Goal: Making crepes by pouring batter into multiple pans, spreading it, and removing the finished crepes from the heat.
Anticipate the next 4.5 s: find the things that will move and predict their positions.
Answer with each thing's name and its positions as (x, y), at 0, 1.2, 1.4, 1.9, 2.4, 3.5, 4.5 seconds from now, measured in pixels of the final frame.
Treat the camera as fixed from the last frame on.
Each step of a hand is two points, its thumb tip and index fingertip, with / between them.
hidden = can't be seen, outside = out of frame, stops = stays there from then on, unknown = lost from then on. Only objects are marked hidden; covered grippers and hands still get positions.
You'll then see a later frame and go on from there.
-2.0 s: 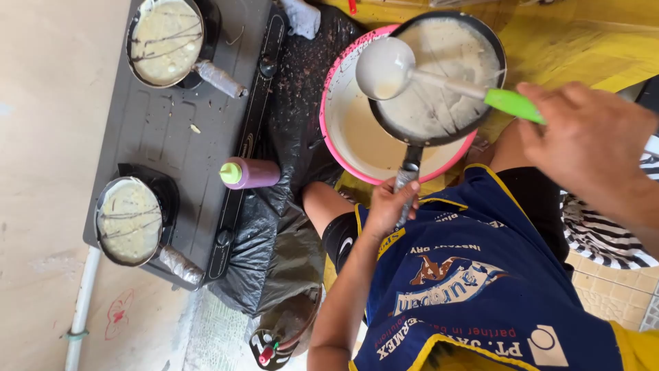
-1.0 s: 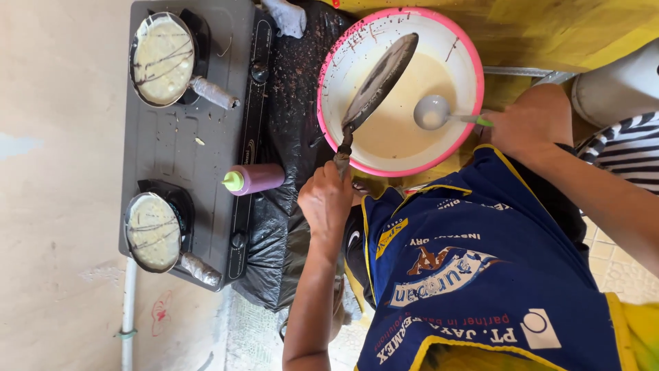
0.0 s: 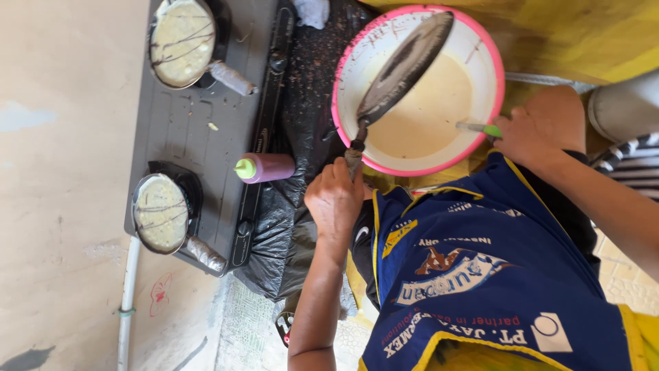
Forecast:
small black frying pan with wrapped handle: (406, 68) (175, 40) (167, 42) (176, 59) stops
small black frying pan with wrapped handle: (181, 42) outside outside outside outside (211, 233) (438, 132)
ladle with green handle: (476, 128) (490, 138) stops
purple squeeze bottle with green cap: (266, 167) (266, 167) (266, 167) (266, 167) (266, 167) (268, 164) (552, 110)
left hand: (357, 164)/(342, 165) (231, 92)/(251, 94) (211, 83)/(229, 84) (261, 143)/(317, 144) (341, 166)/(376, 174) (294, 288)/(299, 285) (420, 201)/(413, 220)
right hand: (495, 141)/(498, 123) (318, 25)/(301, 34) (497, 69)/(467, 72) (607, 60)/(603, 42) outside (261, 175)/(259, 139) (489, 126)/(533, 99)

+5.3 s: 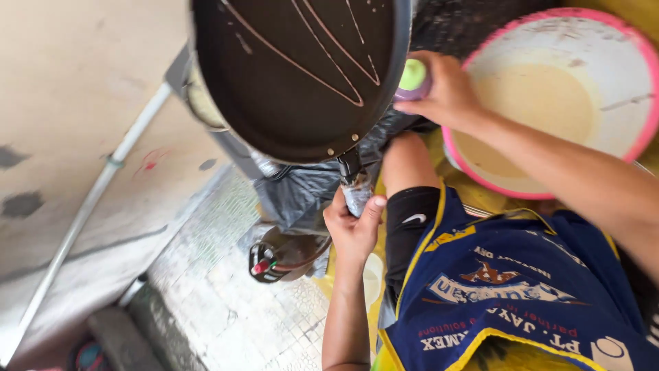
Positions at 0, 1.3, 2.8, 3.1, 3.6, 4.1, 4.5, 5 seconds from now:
small black frying pan with wrapped handle: (299, 57) (509, 102) (593, 53) (596, 134) (630, 126) outside outside (564, 103)
ladle with green handle: hidden (619, 158) (625, 121) (636, 131) outside outside (658, 146) (593, 161)
purple squeeze bottle with green cap: (413, 82) (369, 102) stops
left hand: (383, 196)/(371, 194) (437, 170)/(415, 174) (513, 150)/(516, 174) (524, 152)/(512, 179) (510, 192)/(494, 206) (527, 200)/(516, 212) (526, 196)/(515, 210) (462, 173)/(445, 172)
right hand: (405, 107)/(412, 62) outside outside outside outside outside outside (638, 194)/(646, 185)

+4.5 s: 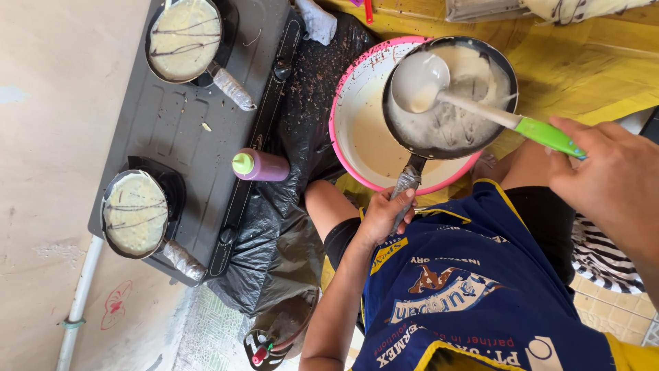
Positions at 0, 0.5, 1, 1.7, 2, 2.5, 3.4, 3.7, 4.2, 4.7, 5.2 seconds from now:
small black frying pan with wrapped handle: (450, 98) (394, 111) (402, 102) (402, 109) (387, 115) (346, 136) (141, 205) stops
small black frying pan with wrapped handle: (135, 213) (135, 213) (135, 213) (135, 213) (135, 213) (113, 242) (321, 99) outside outside (283, 73) (194, 252)
ladle with green handle: (484, 110) (475, 126) (463, 149) (472, 158) (484, 159) stops
left hand: (410, 190)/(412, 204) (360, 190)/(345, 195) (358, 183)/(345, 191) (366, 185)/(354, 196) (381, 188)/(369, 196) (293, 207)/(298, 208) (183, 251)/(195, 242) (214, 282)/(209, 290) (278, 225)/(259, 235) (428, 181)/(398, 156) (296, 298)/(296, 293)
right hand: (563, 149)/(565, 116) (512, 143)/(517, 132) (491, 158)/(488, 158) (489, 169)/(493, 144) (421, 184)/(411, 166) (172, 260)/(195, 265) (416, 163)/(386, 155) (563, 77)/(551, 57) outside (430, 145)/(396, 165) (269, 198)/(262, 146)

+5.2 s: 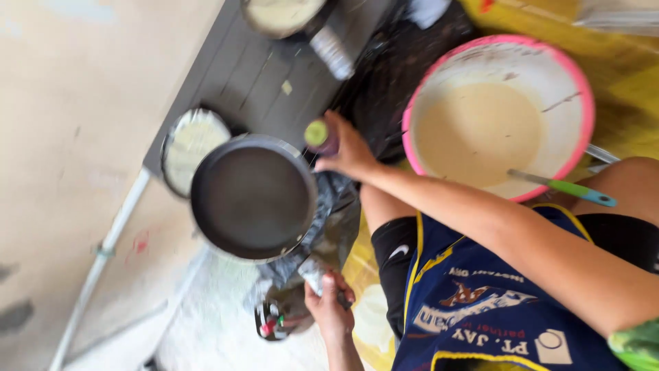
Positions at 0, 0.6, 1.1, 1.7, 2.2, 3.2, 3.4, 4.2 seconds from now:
small black frying pan with wrapped handle: (253, 198) (465, 149) (506, 149) (286, 128) (391, 131) (474, 122) (494, 124) (458, 93)
ladle with green handle: (558, 185) (558, 185) (558, 185) (558, 185) (558, 185) (591, 160) (574, 146) (566, 104)
purple squeeze bottle with green cap: (322, 139) (567, 187) (627, 153) (384, 101) (331, 134) stops
left hand: (328, 273)/(327, 268) (443, 230)/(437, 241) (473, 224)/(461, 237) (350, 246)/(342, 238) (400, 248)/(394, 244) (432, 182)/(414, 192) (445, 176)/(436, 193) (445, 193)/(449, 198)
right hand: (323, 168)/(331, 114) (525, 208)/(535, 171) (575, 172)/(612, 147) (381, 127)/(387, 90) (456, 161)/(464, 156) outside (656, 184)/(658, 156) (656, 150)/(657, 113)

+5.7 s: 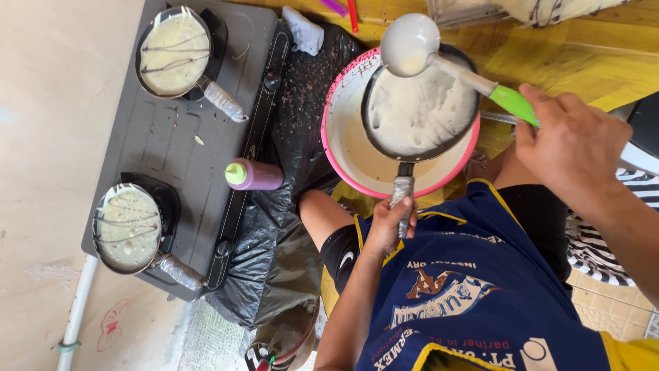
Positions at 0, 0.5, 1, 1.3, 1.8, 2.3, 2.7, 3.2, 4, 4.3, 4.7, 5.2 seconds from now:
small black frying pan with wrapped handle: (174, 53) (174, 53) (174, 53) (174, 53) (174, 53) (174, 53) (174, 53) (174, 53) (170, 48) outside (448, 34) outside
small black frying pan with wrapped handle: (421, 103) (434, 93) (430, 86) (446, 81) (375, 107) (370, 96) (381, 95) (394, 90) (310, 69) (188, 52) (174, 60) (162, 54)
ladle with green handle: (463, 74) (444, 110) (469, 102) (445, 106) (467, 115) (448, 148) (450, 153) (460, 154) (459, 160) stops
left hand: (407, 199)/(412, 205) (406, 189)/(410, 196) (406, 185)/(411, 191) (418, 191)/(420, 192) (358, 185)/(345, 190) (346, 180)/(325, 184) (351, 175)/(328, 174) (348, 173)/(333, 176) (312, 156)/(322, 166) (224, 99)/(242, 105) (190, 116)/(218, 98) (339, 171)/(376, 174)
right hand: (530, 118)/(533, 84) (511, 134)/(512, 111) (548, 140)/(546, 111) (520, 132)/(518, 105) (511, 138)/(519, 125) (472, 162)/(473, 162) (475, 160)/(474, 163) (478, 163)/(482, 151) (204, 75)/(213, 95) (309, 36)/(296, 48) (533, 116)/(500, 109) (603, 8)/outside

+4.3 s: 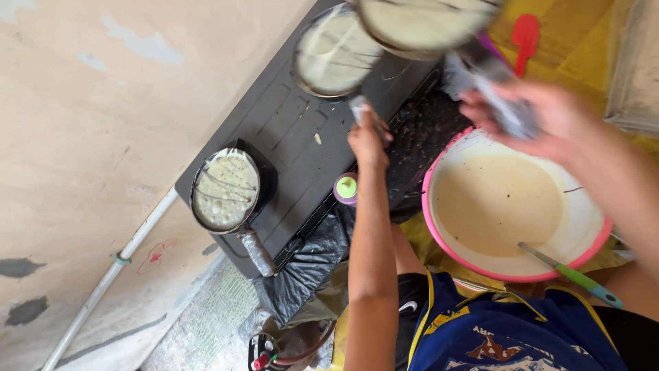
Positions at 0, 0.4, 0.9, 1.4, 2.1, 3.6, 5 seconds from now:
small black frying pan with wrapped handle: (427, 12) (628, 141) outside (481, 102) (250, 222) (381, 170) (476, 189)
small black frying pan with wrapped handle: (338, 52) (321, 53) (314, 44) (314, 44) (314, 44) hidden hidden
ladle with green handle: (566, 271) (566, 271) (566, 271) (566, 271) (566, 271) (566, 271) (606, 237)
purple squeeze bottle with green cap: (347, 189) (347, 189) (347, 189) (347, 189) (349, 182) (493, 168) (364, 181)
left hand: (363, 108)/(372, 119) (326, 110)/(354, 103) (440, 218)/(473, 237) (562, 274)/(534, 221) (320, 310)/(320, 310) (403, 288)/(400, 287) (436, 248)/(418, 249)
right hand: (503, 93)/(474, 96) outside/(650, 235) outside (563, 221)/(527, 229) (340, 190)/(359, 158) (478, 178)/(502, 139) outside

